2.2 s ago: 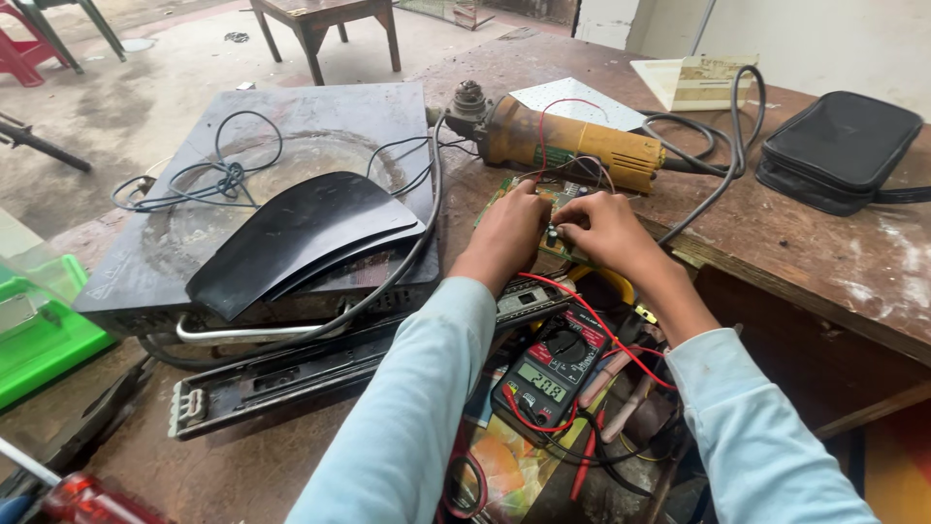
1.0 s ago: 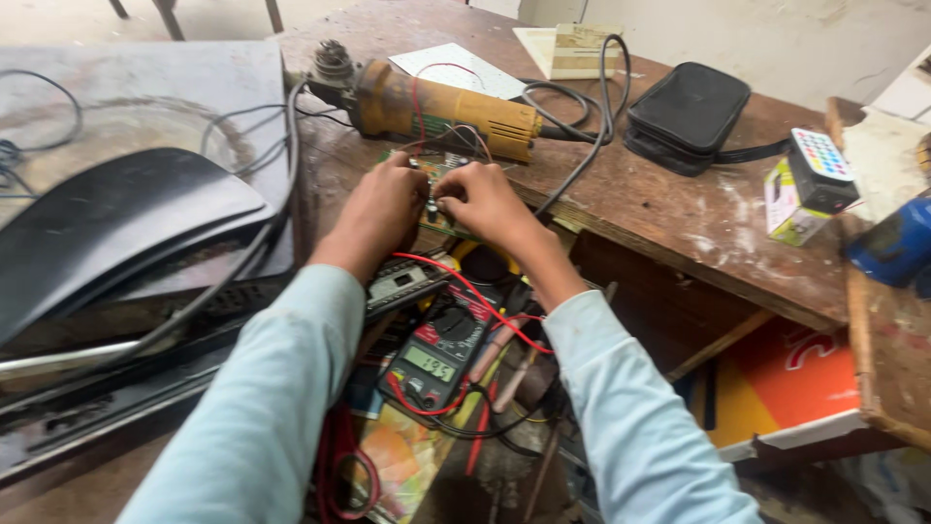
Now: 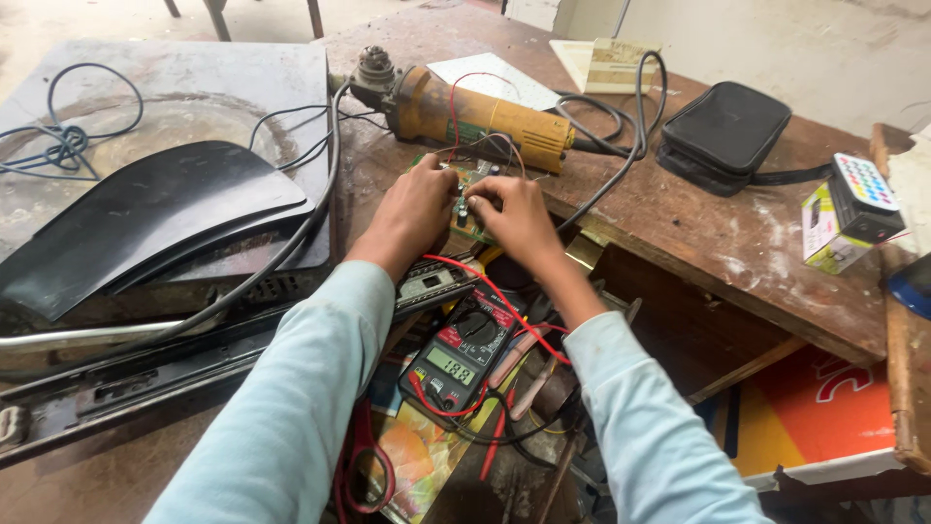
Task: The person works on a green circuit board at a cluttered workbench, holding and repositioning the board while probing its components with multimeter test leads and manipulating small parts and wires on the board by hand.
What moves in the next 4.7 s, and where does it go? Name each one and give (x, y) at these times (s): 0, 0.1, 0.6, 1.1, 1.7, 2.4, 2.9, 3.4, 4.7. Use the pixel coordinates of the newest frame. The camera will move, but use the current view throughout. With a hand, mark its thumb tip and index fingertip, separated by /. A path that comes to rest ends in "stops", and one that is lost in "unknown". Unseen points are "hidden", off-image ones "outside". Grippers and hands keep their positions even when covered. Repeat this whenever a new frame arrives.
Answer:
green circuit board: (463, 201) (461, 199) (452, 207) (438, 214) (437, 228) (433, 242) stops
red multimeter test lead: (505, 300) (502, 298) (500, 305) (490, 310) (485, 325) (483, 337) stops
black multimeter test lead: (473, 202) (478, 196) (471, 206) (452, 214) (455, 230) (453, 245) stops
left hand: (449, 195)/(451, 192) (442, 184)/(443, 176) (413, 189)/(416, 187) (409, 202)/(406, 203) (398, 221)/(398, 220) (400, 235)/(392, 234) (398, 231)/(391, 230) (409, 231)/(396, 232) (394, 225)/(395, 227)
right hand: (470, 198)/(469, 190) (477, 192)/(476, 186) (468, 201)/(467, 198) (449, 211)/(452, 210) (449, 228)/(449, 219) (448, 241)/(447, 233) stops

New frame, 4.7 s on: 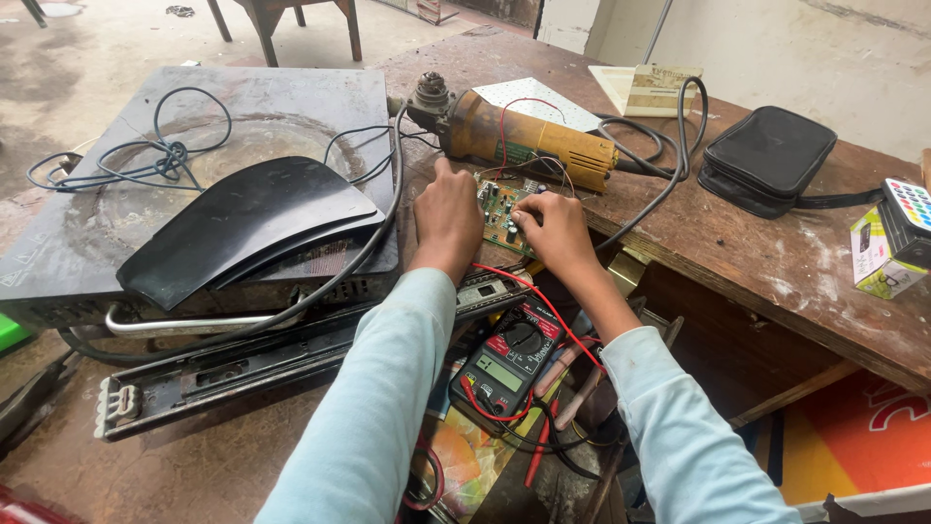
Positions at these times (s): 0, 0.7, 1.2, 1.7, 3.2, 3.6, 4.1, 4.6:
black multimeter test lead: (521, 217) (509, 223) (499, 228) (519, 204) stops
left hand: (465, 197)/(466, 199) (441, 194)/(435, 180) (438, 140)/(434, 142) (479, 178)/(473, 176) (479, 192)/(474, 192) (478, 192)/(477, 190) (480, 193)/(480, 192) (487, 182)/(482, 180)
right hand: (514, 213)/(514, 207) (532, 212)/(553, 229) (520, 233)/(505, 209) (528, 204)/(510, 200) (509, 204)/(502, 198) (509, 203)/(505, 200) (511, 205)/(506, 201) (515, 198)/(512, 194)

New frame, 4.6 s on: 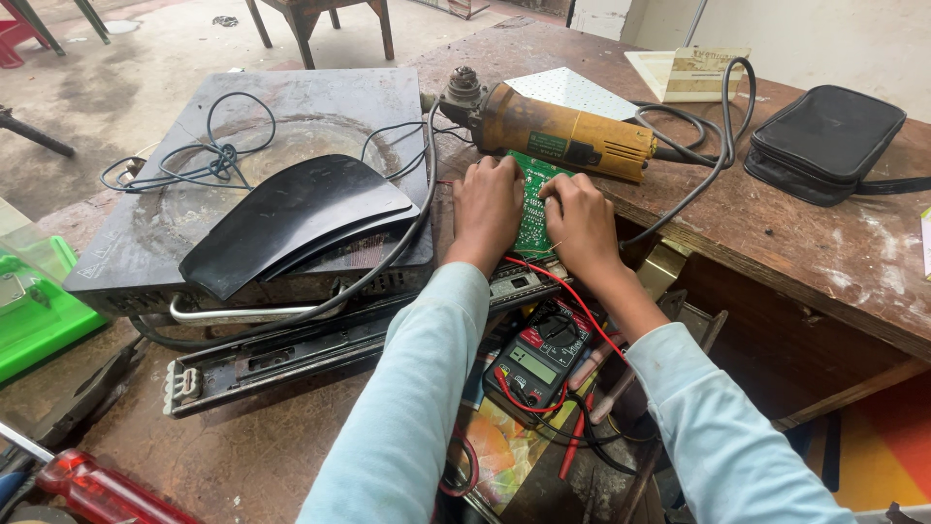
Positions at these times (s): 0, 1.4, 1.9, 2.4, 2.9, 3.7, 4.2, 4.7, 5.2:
red multimeter test lead: (579, 301) (579, 312) (577, 315) (575, 317) (573, 320) (569, 318) stops
left hand: (520, 179)/(515, 177) (507, 179)/(498, 166) (508, 194)/(503, 190) (507, 198)/(498, 194) (505, 201)/(497, 195) (504, 200)/(496, 195) (504, 198)/(497, 193) (504, 193)/(493, 188) (505, 190)/(492, 189)
right hand: (549, 196)/(547, 192) (553, 212)/(543, 207) (551, 213)/(541, 210) (550, 217)/(542, 214) (550, 219)/(540, 215) (547, 217)/(538, 213) (548, 217)/(539, 212) (548, 211)/(539, 208) (551, 207)/(541, 202)

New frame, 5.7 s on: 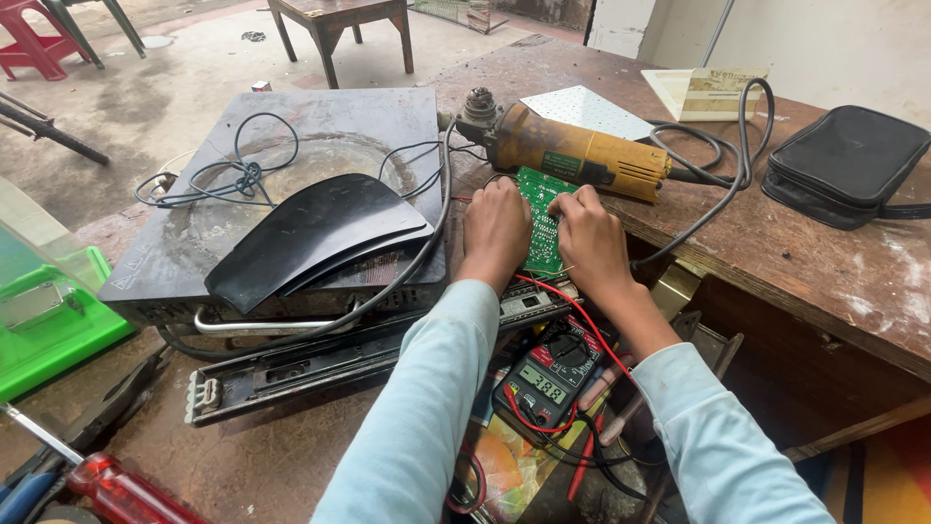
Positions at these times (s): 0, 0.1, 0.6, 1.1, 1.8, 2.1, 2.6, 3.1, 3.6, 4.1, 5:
black multimeter test lead: hidden hidden hidden (556, 212) (549, 200) (559, 196) (565, 206) (573, 205) (571, 204) hidden hidden
left hand: (521, 197)/(509, 197) (526, 201)/(513, 196) (523, 203)/(513, 193) (529, 205)/(513, 197) (519, 200)/(516, 192) (526, 197)/(515, 189) (538, 202)/(543, 193) (540, 203)/(549, 200) stops
right hand: (565, 216)/(555, 213) (565, 216)/(554, 212) (566, 213)/(553, 211) (554, 214)/(554, 211) (543, 204)/(541, 196) (553, 199)/(550, 197) (558, 207)/(559, 208) (571, 205)/(568, 198) (570, 201)/(566, 198) stops

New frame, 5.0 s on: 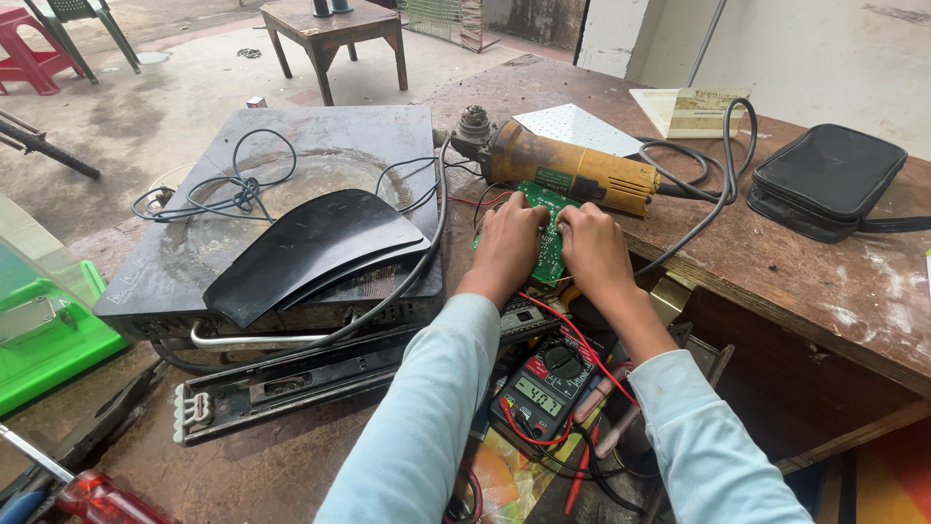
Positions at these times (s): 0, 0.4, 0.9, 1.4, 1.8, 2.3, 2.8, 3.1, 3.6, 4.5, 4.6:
green circuit board: (545, 234) (545, 236) (547, 231) (548, 230) (547, 229) (524, 217) (526, 217) (524, 212) stops
red multimeter test lead: (579, 335) (578, 336) (581, 333) (581, 330) (579, 330) (545, 285) (572, 327) stops
left hand: (534, 227)/(547, 224) (533, 227)/(542, 223) (534, 222)/(542, 220) (533, 224)/(542, 221) (533, 222)/(542, 221) (502, 200)/(498, 191) (502, 206)/(499, 204) (500, 207)/(498, 200) (503, 209)/(501, 202) (505, 209)/(504, 211) (504, 210)/(504, 213)
right hand: (562, 222)/(560, 221) (560, 223)/(558, 221) (563, 219)/(560, 219) (561, 218)/(559, 218) (561, 219)/(559, 217) (528, 216)/(521, 215) (528, 226)/(520, 221) stops

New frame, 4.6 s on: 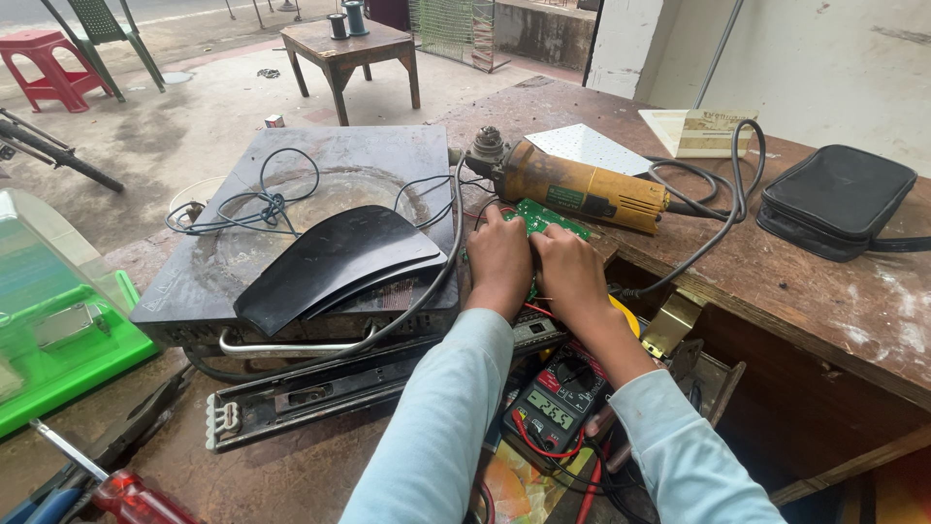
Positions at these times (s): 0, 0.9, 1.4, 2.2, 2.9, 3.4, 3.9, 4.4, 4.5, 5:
green circuit board: (535, 236) (540, 234) (539, 239) (542, 248) (544, 251) (548, 249) stops
black multimeter test lead: hidden hidden hidden (554, 249) (573, 256) (568, 255) (569, 259) hidden hidden hidden
left hand: (515, 236)/(515, 238) (517, 236)/(518, 236) (519, 242)/(517, 240) (521, 240)/(519, 236) (530, 251)/(541, 241) (535, 249)/(546, 246) (538, 256)/(548, 249) (539, 252)/(549, 247) (546, 247)/(548, 248) (547, 251)/(546, 249)
right hand: (538, 252)/(533, 247) (543, 247)/(538, 246) (542, 252)/(540, 251) (548, 250)/(547, 241) (568, 259)/(564, 249) (581, 252)/(564, 248) (579, 257)/(563, 251) stops

